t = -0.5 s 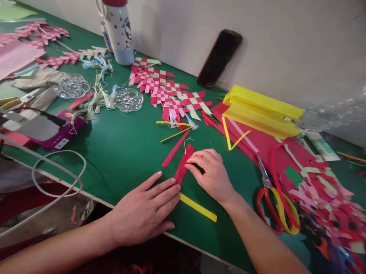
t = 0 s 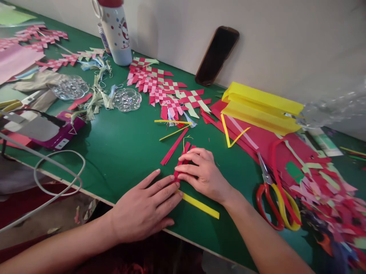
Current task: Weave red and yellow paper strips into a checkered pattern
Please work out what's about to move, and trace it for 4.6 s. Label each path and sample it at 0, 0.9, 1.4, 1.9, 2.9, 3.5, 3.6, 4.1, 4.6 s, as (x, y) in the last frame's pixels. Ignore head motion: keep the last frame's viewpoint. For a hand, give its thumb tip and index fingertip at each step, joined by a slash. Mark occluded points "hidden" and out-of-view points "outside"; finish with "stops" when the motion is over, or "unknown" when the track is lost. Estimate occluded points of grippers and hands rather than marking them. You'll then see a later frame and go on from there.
folded red paper strip: (174, 146) (174, 146) (174, 146) (174, 146) (174, 146) (174, 146) (175, 147) (169, 154) (166, 144)
folded red paper strip: (184, 162) (182, 169) (185, 166) stops
left hand: (174, 221)/(181, 194) (174, 219)/(180, 194) (175, 225)/(181, 195) (171, 227)/(181, 195) (157, 197)/(177, 184) (162, 202)/(177, 189) (163, 202)/(177, 189) (162, 202)/(175, 190) (163, 202)/(175, 191)
right hand: (179, 173)/(176, 171) (179, 174)/(176, 170) (207, 159)/(200, 152) (232, 148)/(226, 140) (184, 137)/(177, 132) (190, 124)/(182, 125) (187, 130)/(181, 131) (174, 147)/(171, 148) (177, 140)/(175, 143)

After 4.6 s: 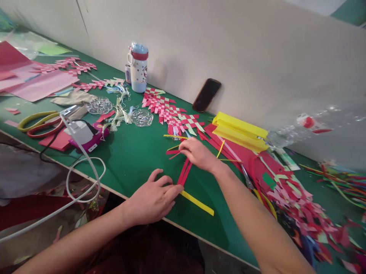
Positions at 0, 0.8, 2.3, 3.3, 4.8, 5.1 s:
folded red paper strip: (174, 153) (225, 189) (216, 202) (208, 203) (239, 182) (239, 182)
folded yellow paper strip: (197, 203) (197, 203) (197, 203) (192, 200) (196, 197) (196, 193)
left hand: (172, 200)/(182, 190) (171, 199)/(182, 190) (172, 197)/(183, 187) (174, 194)/(185, 183) (175, 199)/(189, 179) (176, 193)/(186, 176)
right hand: (183, 150)/(182, 152) (237, 205)/(234, 198) (233, 212)/(231, 216) (208, 217)/(206, 210) (209, 204)/(206, 201) (213, 194)/(207, 192)

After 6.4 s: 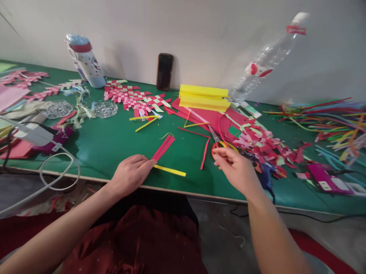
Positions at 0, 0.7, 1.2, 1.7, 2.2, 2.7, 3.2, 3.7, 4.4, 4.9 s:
folded red paper strip: (206, 142) (204, 144) (197, 171) (159, 175) (149, 184) (161, 182) (174, 159) (164, 150) stops
folded yellow paper strip: (170, 170) (170, 170) (170, 170) (170, 170) (154, 165) (160, 170) (152, 166) (145, 160) (143, 153) (143, 153)
left hand: (150, 167)/(155, 163) (149, 165)/(158, 157) (151, 163)/(156, 159) (151, 165)/(157, 157) (144, 165)/(151, 145) (144, 167)/(149, 146) (149, 165)/(152, 146) (143, 164)/(151, 145) (144, 165)/(151, 146) (144, 171)/(151, 166)
right hand: (211, 157)/(209, 154) (208, 141)/(206, 142) (196, 172)/(195, 172) (164, 178)/(155, 175) (153, 171)/(148, 170) (156, 165)/(156, 166) (156, 163)/(158, 162) (163, 172)/(157, 166) (153, 179)/(152, 168) (154, 178)/(152, 168)

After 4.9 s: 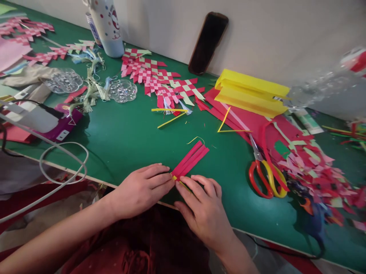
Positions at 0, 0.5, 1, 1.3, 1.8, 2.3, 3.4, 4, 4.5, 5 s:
folded yellow paper strip: (225, 126) (225, 126) (225, 126) (225, 126) (225, 126) (225, 126) (225, 126) (225, 126) (247, 150) (221, 139)
left hand: (167, 190)/(176, 183) (166, 188)/(174, 183) (166, 188)/(175, 181) (167, 187)/(176, 180) (166, 188)/(176, 181) (169, 198)/(175, 184) (172, 219)/(181, 183) (174, 227)/(180, 185) (173, 229)/(180, 184) (174, 215)/(180, 184)
right hand: (177, 199)/(175, 183) (181, 198)/(177, 183) (181, 197)/(177, 183) (181, 199)/(178, 183) (180, 198)/(177, 182) (192, 188)/(184, 175) (188, 175)/(177, 168) (234, 132)/(226, 125) (239, 138)/(238, 141) (215, 136)/(217, 130)

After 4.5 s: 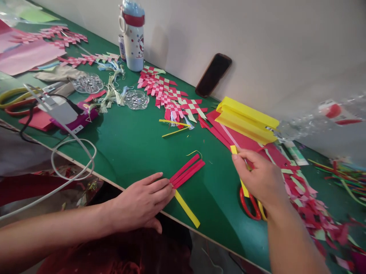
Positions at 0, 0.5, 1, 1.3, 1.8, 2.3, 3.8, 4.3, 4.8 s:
folded yellow paper strip: (239, 169) (217, 156) (220, 155) (216, 150) (208, 153) (207, 161) (202, 165) (185, 181) (180, 188)
left hand: (163, 236)/(175, 192) (166, 222)/(176, 192) (166, 214)/(175, 192) (167, 212)/(175, 192) (167, 211)/(177, 192) (168, 207)/(176, 190) (167, 211)/(177, 191) stops
right hand: (233, 157)/(232, 159) (212, 152)/(214, 147) (241, 141)/(239, 135) (217, 155)/(218, 156) (211, 158)/(211, 160) (214, 162)/(213, 168) (207, 163)/(207, 169) (193, 178)/(190, 184) (187, 185)/(184, 192)

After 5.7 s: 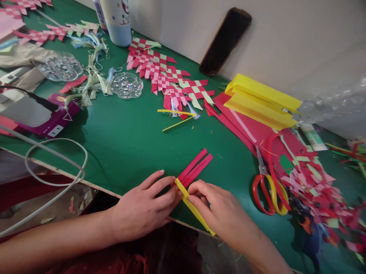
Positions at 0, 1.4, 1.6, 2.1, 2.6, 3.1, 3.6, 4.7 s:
folded yellow paper strip: (188, 196) (195, 201) (197, 204) (201, 205) (200, 206) (204, 209) (207, 203) (207, 203)
left hand: (172, 217)/(183, 193) (172, 209)/(182, 195) (172, 209)/(182, 194) (173, 209)/(183, 193) (175, 230)/(184, 194) (172, 215)/(187, 196) (177, 217)/(186, 193) (178, 219)/(184, 193)
right hand: (192, 193)/(191, 198) (194, 194)/(189, 193) (193, 192)/(189, 193) (191, 195)/(191, 193) (197, 201)/(195, 198) (205, 200)/(201, 200) (215, 159)/(211, 156) (223, 171)/(218, 171)

